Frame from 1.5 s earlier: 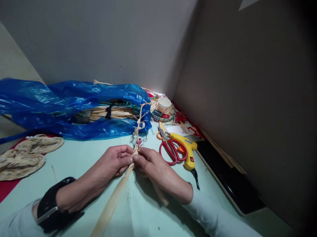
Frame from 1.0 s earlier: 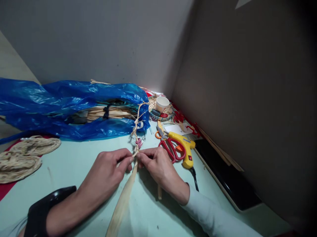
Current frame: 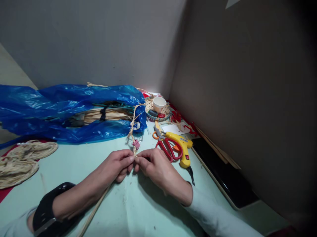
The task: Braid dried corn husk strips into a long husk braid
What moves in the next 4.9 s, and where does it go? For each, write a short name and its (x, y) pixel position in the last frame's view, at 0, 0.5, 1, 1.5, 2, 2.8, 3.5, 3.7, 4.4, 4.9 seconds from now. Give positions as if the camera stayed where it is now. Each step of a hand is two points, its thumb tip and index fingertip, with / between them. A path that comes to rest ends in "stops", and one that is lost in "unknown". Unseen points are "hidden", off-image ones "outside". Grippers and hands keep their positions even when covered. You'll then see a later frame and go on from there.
left hand: (141, 157)/(135, 165) (139, 159)/(135, 165) (140, 161)/(137, 165) (133, 160)/(133, 171) (133, 177)/(139, 184) (141, 161)/(134, 167) (140, 161)/(134, 166) (139, 160)/(134, 168) (139, 161)/(136, 162) (139, 165)/(133, 163)
right hand: (136, 160)/(136, 173) (136, 177)/(131, 172) (132, 158)/(135, 169) (137, 159)/(134, 168) (132, 161)/(134, 168) (137, 164)/(134, 172) (142, 160)/(143, 174) (139, 163)/(140, 175) (134, 167)/(132, 163) (135, 164)/(134, 173)

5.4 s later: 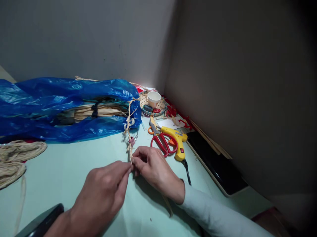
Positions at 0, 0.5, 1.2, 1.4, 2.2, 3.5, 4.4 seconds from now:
left hand: (131, 171)/(136, 176) (130, 179)/(138, 181) (135, 164)/(129, 169) (135, 165)/(126, 171) (134, 158)/(130, 165) (132, 173)/(136, 179) unknown
right hand: (134, 159)/(133, 167) (130, 159)/(131, 162) (138, 165)/(136, 168) (139, 174)/(134, 174) (134, 156)/(131, 162) (129, 164)/(129, 169) (134, 166)/(126, 165)

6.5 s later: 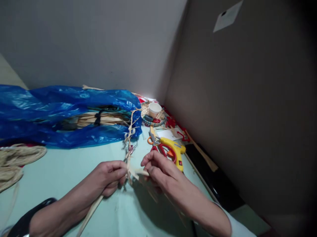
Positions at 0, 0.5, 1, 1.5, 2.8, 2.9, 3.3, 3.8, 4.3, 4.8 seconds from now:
dried corn husk strip: (159, 188) (136, 175) (131, 182) (134, 208) (148, 230) (158, 236) outside outside (164, 224) (166, 233)
left hand: (133, 169)/(127, 179) (131, 167)/(127, 179) (133, 172)/(129, 180) (133, 173)/(127, 178) (134, 180)/(132, 177) (132, 178)/(132, 177) (127, 181)/(124, 198) (124, 189)/(126, 203) (126, 213)/(135, 197) (133, 175)/(131, 182)
right hand: (147, 163)/(145, 169) (138, 175)/(141, 186) (137, 195)/(128, 191) (134, 181)/(136, 183) (125, 175)/(123, 188) (126, 175)/(124, 190) (132, 178)/(130, 191) (129, 178)/(133, 194) (129, 179)/(127, 194) (132, 179)/(126, 198)

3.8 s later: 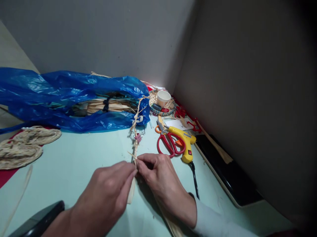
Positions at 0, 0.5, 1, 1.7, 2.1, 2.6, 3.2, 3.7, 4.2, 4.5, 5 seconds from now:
dried corn husk strip: (168, 221) (174, 208) (173, 214) hidden hidden hidden hidden hidden hidden hidden hidden
left hand: (133, 171)/(134, 184) (135, 193)/(143, 181) (142, 159)/(139, 165) (141, 162)/(136, 171) (139, 165)/(139, 174) (140, 164)/(139, 171) (140, 167)/(135, 181) (132, 181)/(138, 189) (138, 161)/(137, 168) (144, 163)/(140, 174) (141, 164)/(140, 171)
right hand: (138, 162)/(142, 177) (138, 162)/(136, 176) (141, 163)/(135, 180) (145, 167)/(143, 174) (144, 177)/(137, 177) (131, 180)/(129, 179) (138, 164)/(138, 181) (140, 165)/(139, 180) (140, 165)/(136, 181) (139, 165)/(133, 183) (143, 166)/(142, 181)

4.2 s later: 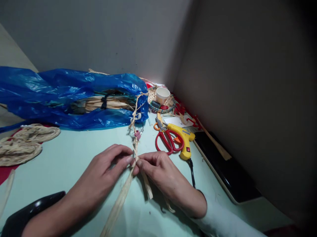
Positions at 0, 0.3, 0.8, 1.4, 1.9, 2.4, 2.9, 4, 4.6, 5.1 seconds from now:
left hand: (135, 158)/(134, 165) (141, 159)/(137, 170) (138, 160)/(137, 167) (139, 164)/(130, 172) (138, 166)/(131, 170) (137, 166)/(130, 177) (134, 187)/(142, 195) (140, 162)/(130, 172) (138, 165)/(131, 169) (139, 166)/(135, 171)
right hand: (137, 161)/(133, 177) (136, 162)/(129, 179) (140, 163)/(139, 177) (137, 180)/(131, 180) (134, 167)/(136, 169) (135, 164)/(139, 178) (136, 166)/(138, 181) (139, 171)/(140, 183) (132, 176)/(130, 176) (134, 165)/(138, 185)

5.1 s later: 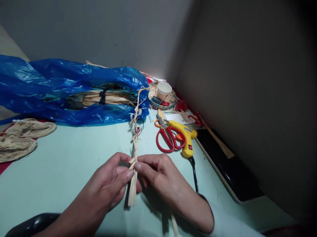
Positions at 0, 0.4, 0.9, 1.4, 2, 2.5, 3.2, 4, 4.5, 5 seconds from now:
left hand: (140, 164)/(135, 169) (134, 186)/(133, 201) (141, 163)/(137, 164) (143, 166)/(132, 172) (145, 169)/(132, 178) (139, 170)/(133, 173) (133, 174)/(129, 187) (144, 169)/(136, 173) (140, 169)/(132, 179) (140, 169)/(135, 178)
right hand: (135, 163)/(139, 184) (136, 166)/(137, 185) (138, 164)/(130, 189) (140, 174)/(144, 187) (142, 176)/(141, 187) (131, 181)/(136, 185) (138, 167)/(134, 180) (137, 170)/(132, 182) (142, 175)/(144, 188) (127, 198)/(127, 201)

